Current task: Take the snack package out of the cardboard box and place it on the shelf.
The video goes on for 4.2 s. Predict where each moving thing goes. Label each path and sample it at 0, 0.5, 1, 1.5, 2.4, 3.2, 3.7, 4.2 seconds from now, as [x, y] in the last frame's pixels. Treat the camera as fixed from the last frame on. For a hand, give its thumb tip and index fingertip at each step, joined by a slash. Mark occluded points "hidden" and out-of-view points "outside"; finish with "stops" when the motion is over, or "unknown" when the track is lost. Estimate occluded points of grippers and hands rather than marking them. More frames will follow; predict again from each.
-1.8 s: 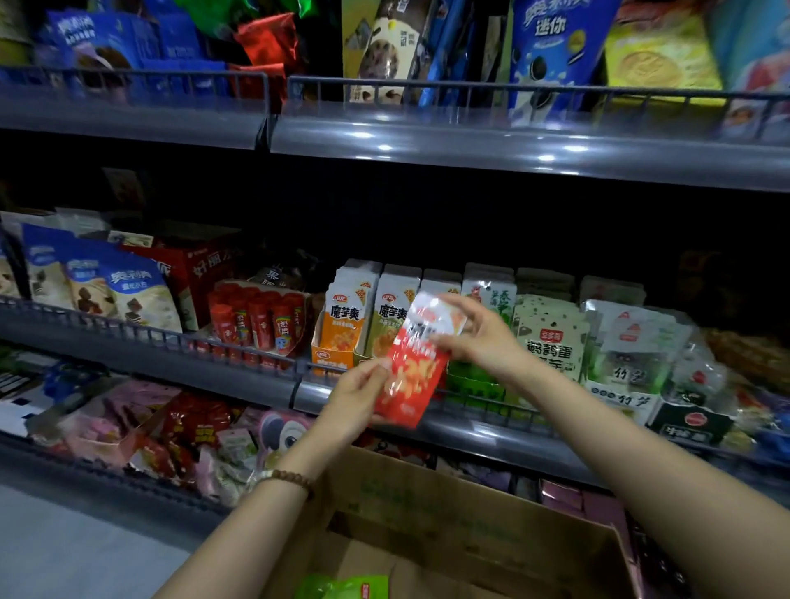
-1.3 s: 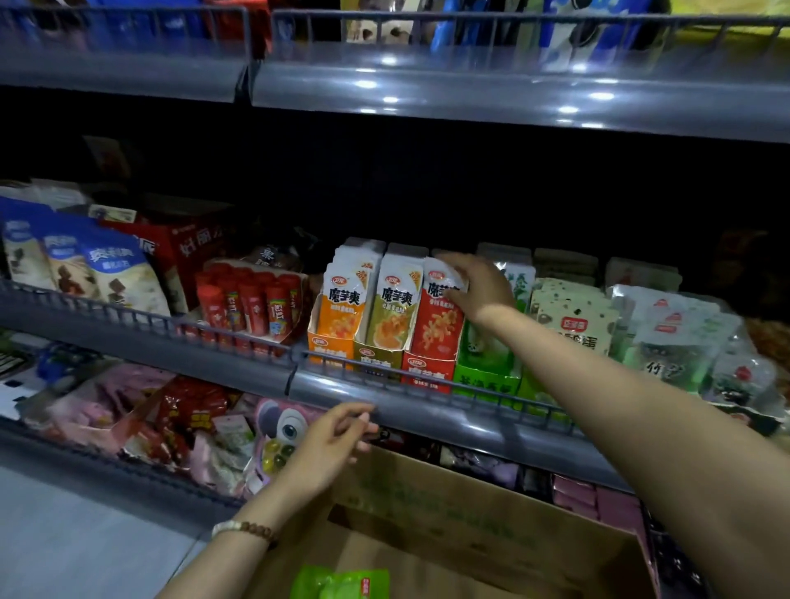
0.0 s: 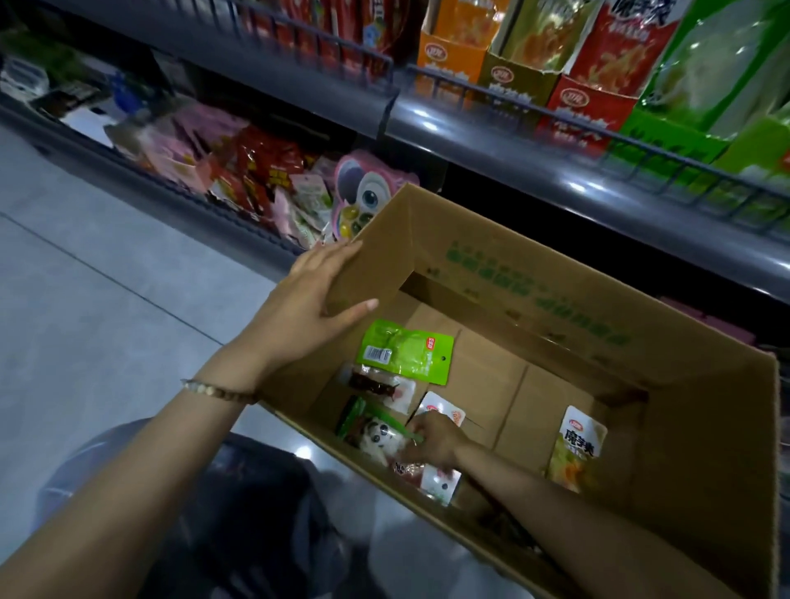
green and white panda bamboo shoot packet: [393, 447] [416, 355] [473, 371] [573, 266] outside outside outside outside
green quail egg konjac packet: [406, 352] [406, 352] [447, 387] [520, 366] [781, 199] [768, 212] [769, 227] outside
left hand: [376, 300]/[361, 235] [387, 307]/[367, 236] [457, 340]/[461, 263] [555, 329]/[556, 314] outside outside outside/[788, 200] outside
right hand: [395, 456]/[410, 445] [423, 354]/[433, 344] [462, 364]/[464, 354] [625, 239]/[704, 165] outside outside outside outside

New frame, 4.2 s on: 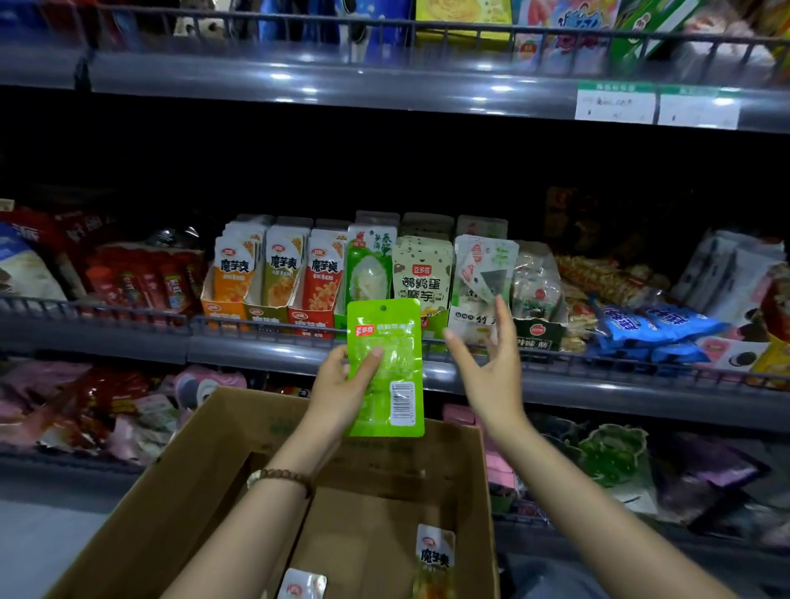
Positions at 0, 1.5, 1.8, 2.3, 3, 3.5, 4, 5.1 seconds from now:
green quail egg konjac packet: [385, 367] [432, 246] [419, 287] stops
red and white konjac snack packet: [300, 589] [300, 589] [300, 589] [300, 589] outside outside [279, 551] [293, 485]
gold and white konjac snack packets: [433, 566] [433, 566] [433, 566] [433, 566] outside outside [370, 535] [340, 466]
left hand: [386, 342]/[380, 345] [397, 324]/[381, 292] [397, 341]/[385, 309] [351, 394]/[352, 367] [310, 594]/[297, 567] outside/[302, 560] [255, 515]/[255, 519] [301, 452]/[322, 451]
right hand: [444, 332]/[496, 290] [446, 245]/[447, 197] [425, 290]/[414, 249] [389, 359]/[389, 319] outside/[407, 576] outside/[422, 596] [381, 546]/[388, 530] [339, 485]/[351, 470]

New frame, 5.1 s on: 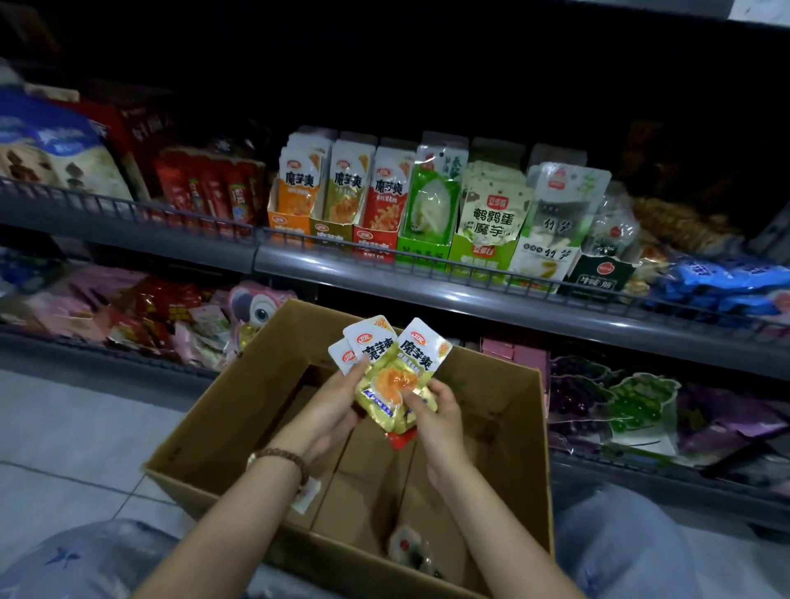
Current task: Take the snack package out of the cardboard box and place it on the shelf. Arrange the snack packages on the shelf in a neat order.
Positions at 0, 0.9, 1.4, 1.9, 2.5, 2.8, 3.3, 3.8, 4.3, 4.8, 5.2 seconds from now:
red and white konjac snack packet: [364, 385] [312, 354] [280, 299] [277, 236] [290, 227] [332, 209] [386, 186] [387, 194] stops
gold and white konjac snack packets: [400, 377] [361, 339] [334, 287] [371, 162] [343, 183] stops
small clear packet of brown meat snack: [304, 493] [304, 493] [304, 493] [304, 493] [304, 493] [304, 493] [304, 493] [304, 493] [282, 473] [325, 449] [404, 538]
small clear packet of brown meat snack: [413, 552] [413, 552] [413, 552] [413, 552] [413, 552] [413, 552] [413, 552] [413, 552] [413, 552] [413, 552] [413, 569]
left hand: [370, 359]/[387, 361] [352, 349]/[344, 326] [303, 273]/[306, 273] [291, 232]/[290, 226] [299, 225]/[297, 214] [339, 211]/[330, 200] [301, 244]/[294, 231] [271, 329]/[264, 298] [256, 383]/[242, 346] [259, 382]/[234, 343] [378, 444]/[372, 425]
right hand: [403, 390]/[413, 380] [367, 322]/[367, 319] [336, 283]/[349, 226] [364, 161]/[397, 120] [328, 161]/[340, 124] [347, 201]/[340, 152] [396, 168]/[400, 134] [347, 227]/[350, 200] [270, 479]/[296, 446] [321, 461]/[333, 456] [402, 544]/[409, 528]

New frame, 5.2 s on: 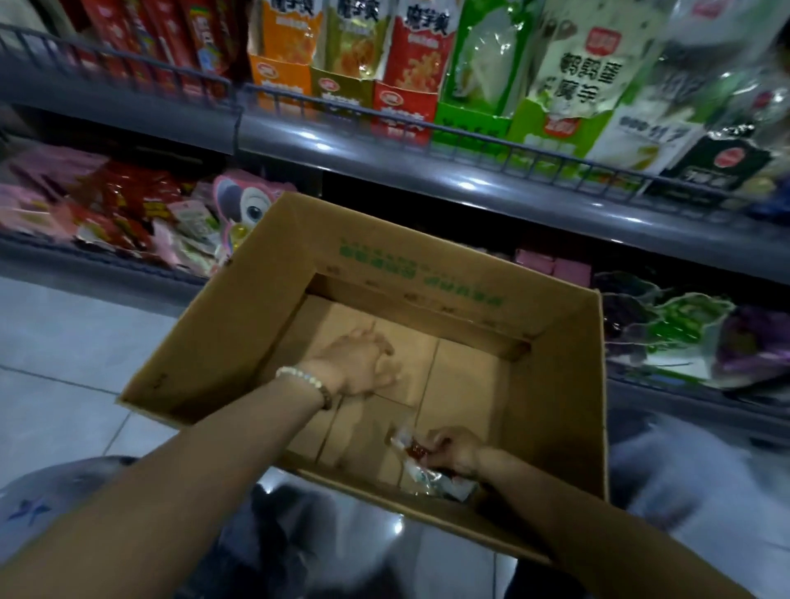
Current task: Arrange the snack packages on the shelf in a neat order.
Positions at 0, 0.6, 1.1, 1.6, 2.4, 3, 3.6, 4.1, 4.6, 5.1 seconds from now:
small clear packet of brown meat snack: [426, 459] [426, 389] [456, 300] [479, 245] [529, 282] [710, 241] outside [739, 99] [778, 83] [770, 94]
small clear packet of brown meat snack: [432, 483] [418, 418] [411, 300] [394, 276] [500, 282] [687, 251] [789, 72] [726, 109] [765, 92] [761, 99]
left hand: [401, 369]/[392, 346] [392, 366]/[393, 385] [430, 312]/[431, 295] [386, 258]/[407, 257] [562, 304]/[572, 267] [722, 257]/[697, 272] [746, 188]/[755, 113] [706, 197]/[697, 144] [694, 123]/[690, 50] [382, 42]/outside
right hand: [423, 463]/[431, 450] [417, 385]/[424, 375] [461, 268]/[464, 251] [519, 243]/[516, 230] [530, 256]/[541, 203] [728, 232]/[760, 160] outside [751, 93]/[746, 58] outside outside

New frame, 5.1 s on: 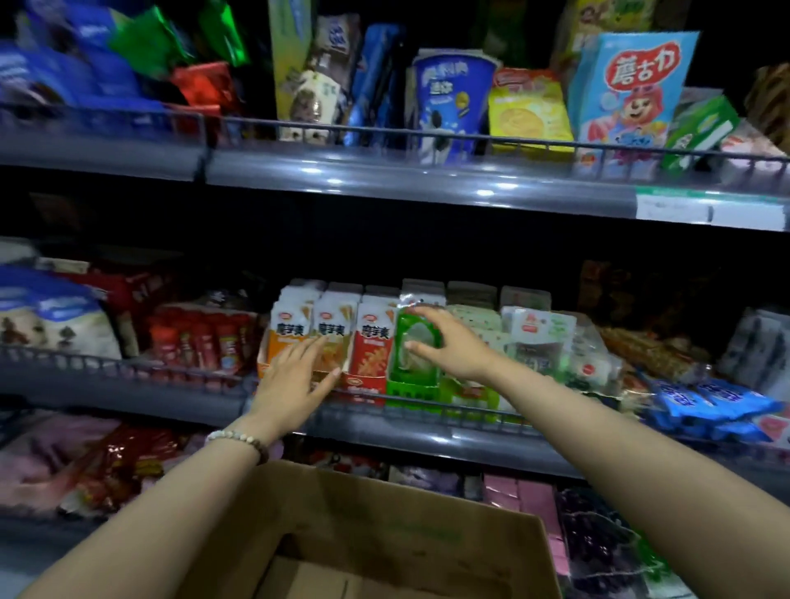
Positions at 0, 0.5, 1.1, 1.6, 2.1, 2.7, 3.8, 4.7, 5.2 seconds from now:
left hand: [343, 368]/[326, 332] [270, 355]/[265, 341] [270, 347]/[278, 342] [273, 350]/[275, 341] [310, 370]/[320, 347] [318, 372]/[323, 346] [360, 375]/[360, 335] [412, 390]/[416, 361] [437, 390]/[417, 377]
right hand: [404, 343]/[409, 306] [288, 334]/[298, 290] [283, 346]/[285, 300] [276, 337]/[283, 278] [321, 345]/[330, 287] [319, 326]/[325, 279] [368, 349]/[370, 301] [417, 320]/[423, 292] [416, 325]/[412, 293]

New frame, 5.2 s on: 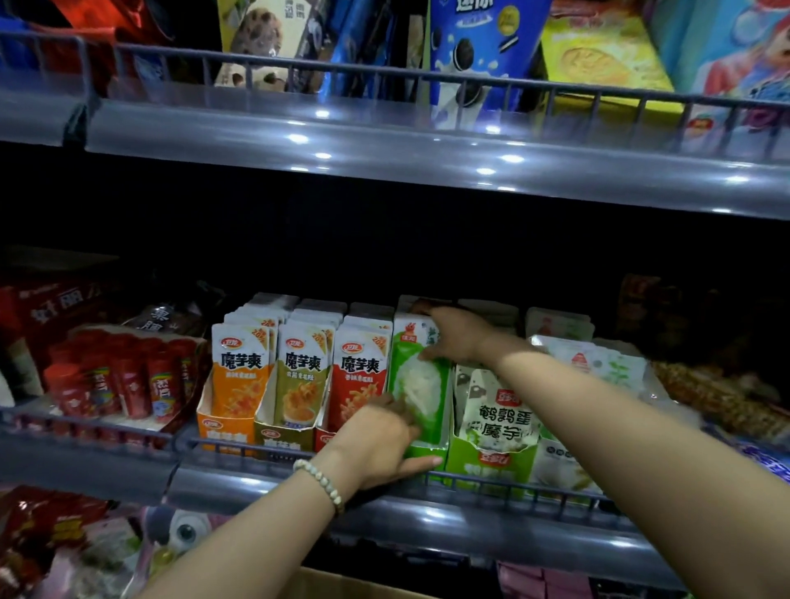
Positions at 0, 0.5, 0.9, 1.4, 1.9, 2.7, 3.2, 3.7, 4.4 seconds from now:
green and white panda bamboo shoot packet: [592, 373] [592, 373] [592, 373] [592, 373] [592, 373] [589, 399] [572, 393] [584, 400] [583, 400]
left hand: [447, 459]/[417, 428] [504, 435]/[480, 368] [513, 427]/[452, 366] [530, 431]/[463, 336] [497, 440]/[447, 377] [569, 494]/[582, 426] [596, 499]/[583, 433] [598, 506]/[580, 434] [589, 494]/[576, 417]
right hand: [415, 357]/[410, 314] [480, 373]/[494, 326] [481, 401]/[492, 359] [483, 401]/[494, 337] [484, 431]/[469, 330] [573, 379]/[561, 327] [550, 373]/[551, 332] [572, 353]/[573, 351] [536, 337]/[542, 311]

